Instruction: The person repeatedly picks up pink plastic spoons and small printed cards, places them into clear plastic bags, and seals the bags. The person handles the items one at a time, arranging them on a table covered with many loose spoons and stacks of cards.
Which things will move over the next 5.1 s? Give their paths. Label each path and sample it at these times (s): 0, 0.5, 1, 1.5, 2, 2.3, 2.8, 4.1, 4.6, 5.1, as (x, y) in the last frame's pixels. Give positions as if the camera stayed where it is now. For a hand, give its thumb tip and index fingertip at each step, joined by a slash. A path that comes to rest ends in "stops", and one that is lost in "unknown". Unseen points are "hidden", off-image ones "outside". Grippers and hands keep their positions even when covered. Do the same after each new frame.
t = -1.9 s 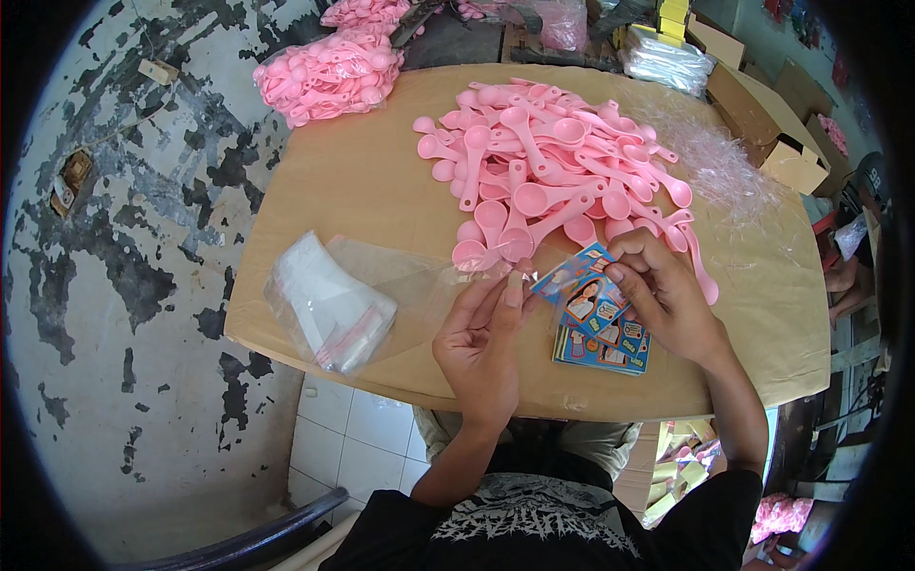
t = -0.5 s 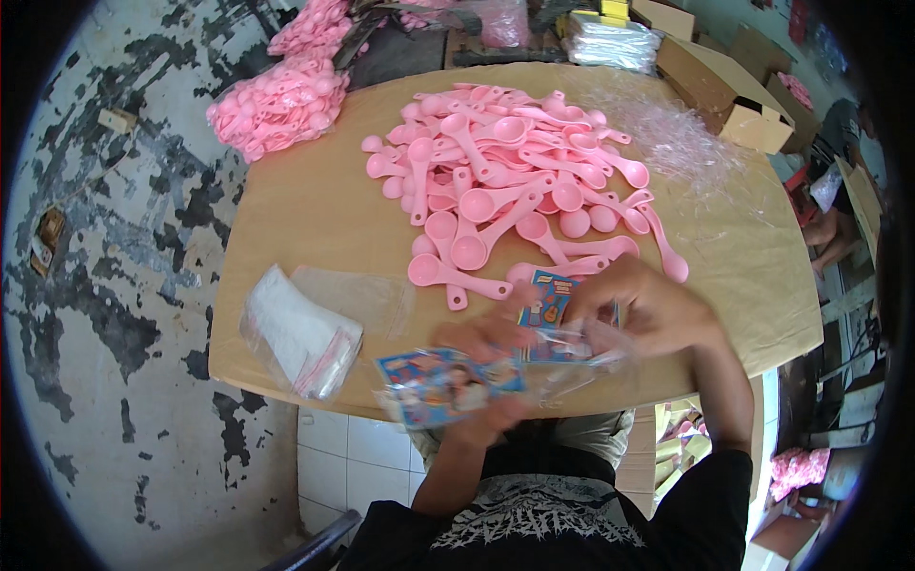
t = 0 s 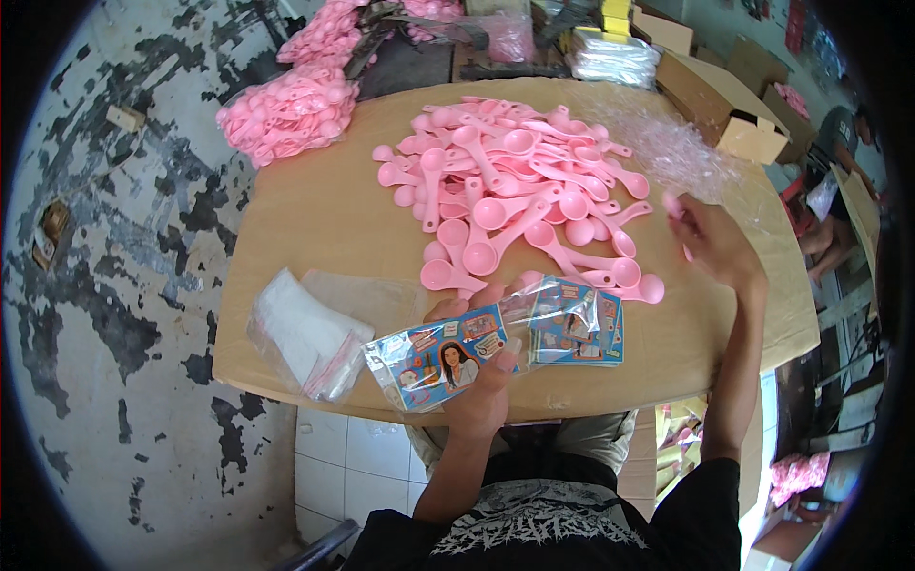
clear plastic bag: (479, 347) (479, 337) (549, 182) (471, 310) (469, 341) (468, 355) (466, 362) (469, 318) (480, 316) (501, 331)
blue printed card with yellow back: (443, 357) (441, 351) (526, 201) (489, 350) (479, 376) (470, 391) (472, 401) (471, 349) (481, 342) (501, 343)
pink plastic spoon: (679, 226) (570, 307) (553, 220) (489, 295) (482, 328) (479, 340) (479, 365) (485, 309) (488, 296) hidden
left hand: (506, 359)/(451, 292) (492, 348)/(440, 291) (431, 360)/(386, 269) (475, 323)/(471, 273) (419, 298)/(436, 274) (456, 319)/(457, 287) (455, 327)/(461, 288) (440, 272)/(459, 254) (444, 270)/(475, 252) (471, 298)/(485, 276)
right hand: (674, 221)/(677, 218) (606, 295)/(590, 286) (544, 117)/(544, 120) (448, 248)/(431, 202) (449, 290)/(441, 264) (468, 292)/(456, 270) (574, 202)/(580, 189) (653, 189)/(632, 169) (513, 302)/(498, 276) (534, 290)/(513, 276)

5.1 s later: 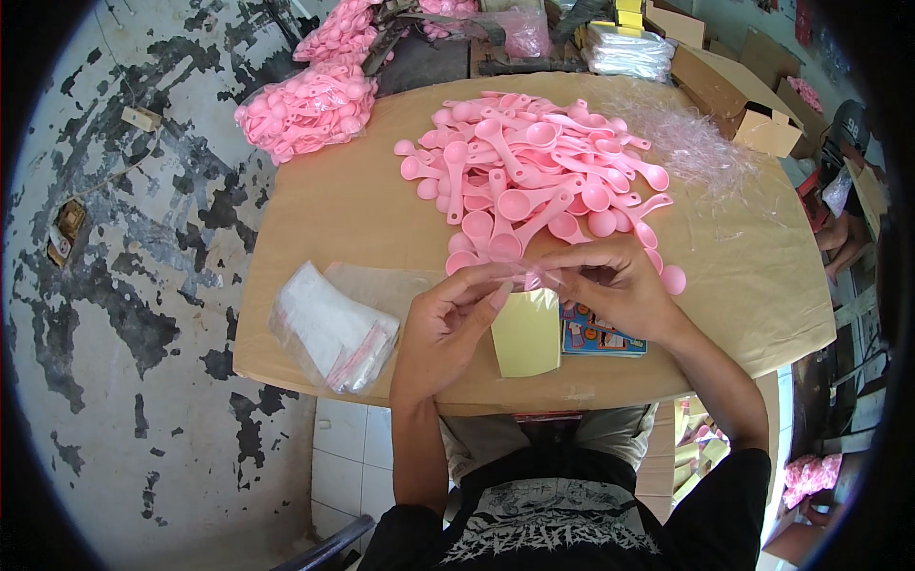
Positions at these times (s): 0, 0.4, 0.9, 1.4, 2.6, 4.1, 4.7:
clear plastic bag: (526, 321) (522, 340) (525, 332) (722, 401) hidden hidden hidden
blue printed card with yellow back: (526, 333) (519, 348) (522, 341) (723, 409) hidden hidden hidden
clear plastic bag: (380, 287) (380, 287) (380, 287) (380, 287) (375, 291) (409, 321) (423, 317)
blue printed card with yellow back: (603, 328) (603, 328) (603, 328) (603, 328) (603, 328) (593, 276) (565, 293)
left hand: (496, 288)/(510, 266) (485, 307)/(513, 295) (510, 320)/(487, 316) (384, 374)/(377, 347) (431, 344)/(425, 319) (479, 297)/(497, 277) (491, 294)/(511, 280)
right hand: (559, 280)/(538, 266) (581, 303)/(558, 306) (595, 276)/(571, 269) (730, 332)/(713, 302) (436, 273)/(439, 276) (612, 277)/(610, 265) (574, 295)/(566, 290)

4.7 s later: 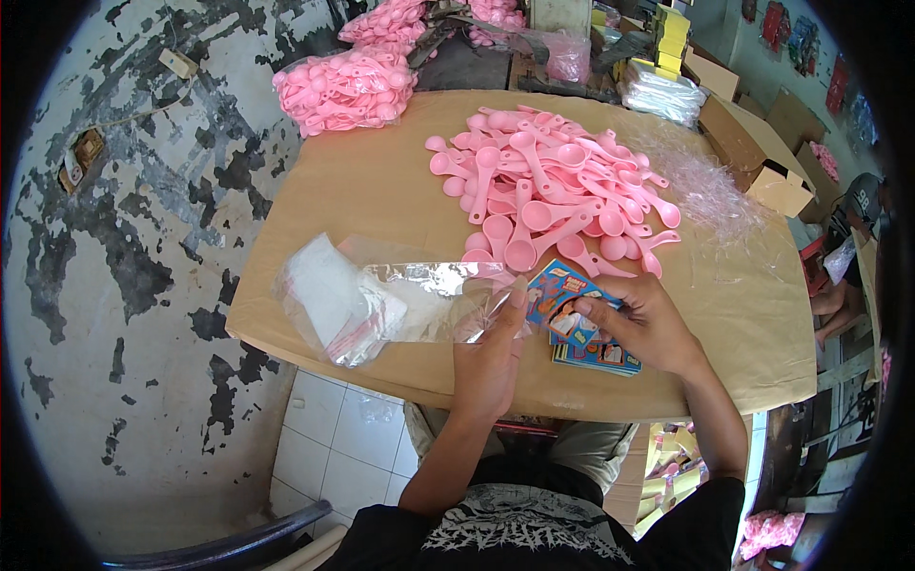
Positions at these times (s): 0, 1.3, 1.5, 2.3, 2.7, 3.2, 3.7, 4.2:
clear plastic bag: (440, 301) (529, 317) (505, 334) (472, 335) (459, 320) (489, 327) (530, 282) (518, 281)
blue printed card with yellow back: (572, 304) (537, 319) (520, 339) (436, 343) (422, 334) (449, 335) (483, 333) (518, 330)
pink plastic spoon: (550, 236) (550, 236) (550, 236) (550, 236) (602, 246) (522, 321) (529, 291) (529, 295)
left hand: (504, 293)/(523, 284) (558, 322)/(544, 261) (485, 316)/(496, 263) (507, 364)/(467, 293) (484, 340)/(444, 277) (516, 339)/(482, 264) (572, 323)/(527, 240) (488, 273)/(505, 255)
right hand: (580, 307)/(572, 302) (554, 343)/(543, 320) (542, 348)/(536, 334) (577, 255)/(574, 239) (622, 256)/(625, 248) (567, 339)/(562, 305) (539, 250)/(539, 241) (527, 257)/(519, 235)

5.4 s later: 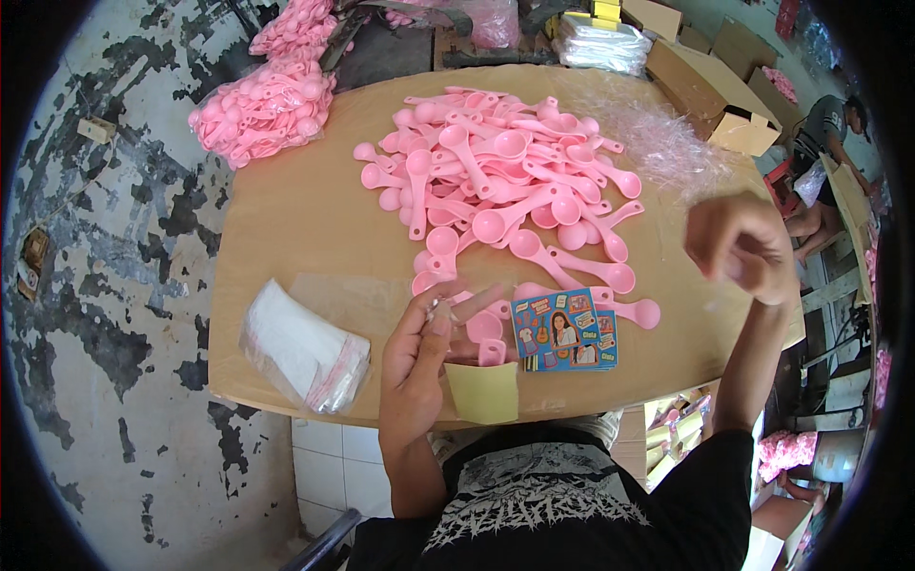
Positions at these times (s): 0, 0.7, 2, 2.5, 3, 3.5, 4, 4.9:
clear plastic bag: (479, 357) (507, 334) (521, 361) (681, 393) hidden hidden hidden hidden
blue printed card with yellow back: (482, 393) (510, 370) (522, 372) (682, 400) hidden hidden hidden hidden
pink plastic spoon: (492, 351) (523, 316) (531, 328) hidden hidden hidden hidden hidden
clear plastic bag: (353, 300) (353, 300) (353, 300) (353, 300) (343, 300) (380, 347) (423, 331) (395, 336)
blue printed card with yellow back: (556, 330) (556, 330) (556, 330) (556, 330) (556, 330) (556, 330) (556, 330) (546, 311)
left hand: (439, 308)/(461, 278) (463, 277)/(487, 243) (493, 342)/(490, 342) (440, 385)/(436, 359) (423, 414)/(435, 394) (416, 340)/(436, 307) (480, 344)/(492, 330) (446, 322)/(468, 310)
right hand: (715, 262)/(715, 260) (525, 339)/(513, 298) (576, 315)/(557, 318) (689, 358)/(674, 339) (401, 318)/(393, 301) (479, 361)/(461, 343) (523, 345)/(513, 338) (559, 303)/(551, 290)

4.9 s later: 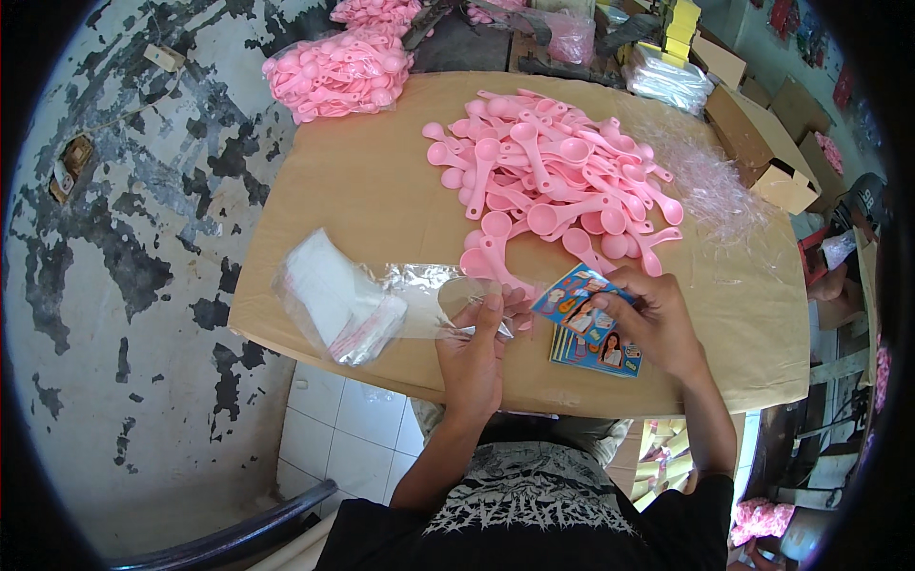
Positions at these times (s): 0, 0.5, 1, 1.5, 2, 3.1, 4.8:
clear plastic bag: (436, 301) (466, 283) (545, 331) (529, 334) (474, 300) (541, 296) (492, 314)
blue printed card with yellow back: (583, 304) (573, 326) (542, 337) (510, 333) (452, 305) hidden (494, 339)
pink plastic spoon: (592, 258) (592, 258) (592, 258) (592, 258) (613, 245) (537, 311) (493, 305)
left hand: (487, 298)/(509, 291) (529, 305)/(539, 292) (569, 336)/(549, 267) (527, 349)/(504, 295) (474, 315)/(432, 268) (576, 316)/(525, 244) (456, 262)/(484, 256)
right hand: (594, 302)/(588, 289) (580, 330)/(574, 318) (574, 334)/(562, 319) (587, 314)/(590, 304) (621, 253)/(621, 248) (556, 254)/(558, 230) (722, 235)/(716, 226)

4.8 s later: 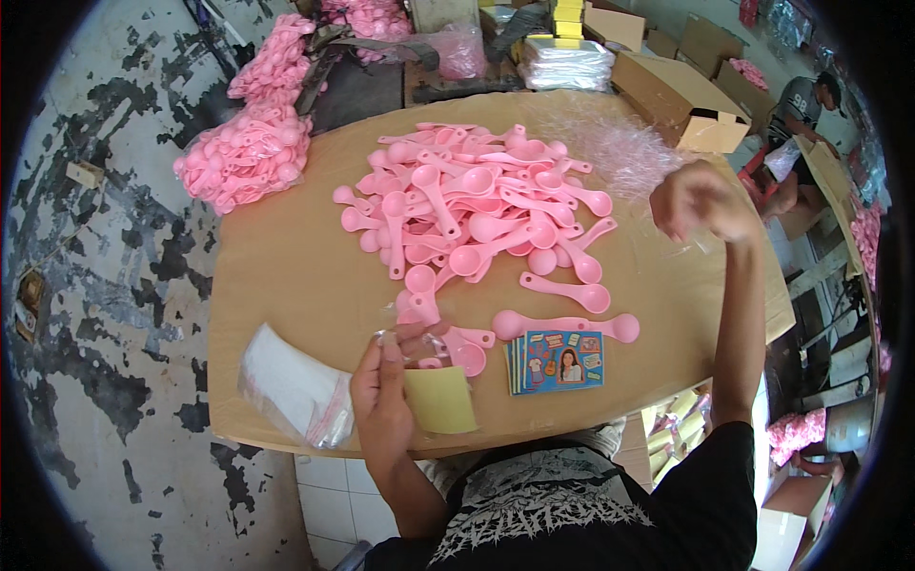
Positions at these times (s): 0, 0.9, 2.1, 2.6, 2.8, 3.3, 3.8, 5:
clear plastic bag: (433, 374) (487, 369) (514, 387) hidden hidden hidden hidden hidden
blue printed card with yellow back: (439, 400) (490, 386) (512, 396) hidden hidden hidden hidden hidden
pink plastic spoon: (433, 363) (495, 333) hidden hidden hidden hidden hidden hidden
clear plastic bag: hidden hidden hidden hidden hidden (312, 348) (398, 383) (393, 360)
blue printed card: (563, 360) (563, 360) (563, 360) (563, 360) (563, 360) (563, 360) (563, 360) (529, 350)
left hand: (382, 336)/(410, 318) (454, 327)/(484, 306) (487, 389)/(464, 350) (317, 422)/(306, 408) (331, 422)/(320, 407) (342, 415)/(331, 397) (401, 377)/(438, 341) (469, 348)/(457, 332)
right hand: (649, 214)/(640, 206) (503, 349)/(488, 330) (538, 360)/(519, 343) (423, 368)/(422, 347) (325, 381)/(342, 356) (329, 328)/(343, 322) (502, 380)/(488, 355) (523, 349)/(518, 333)

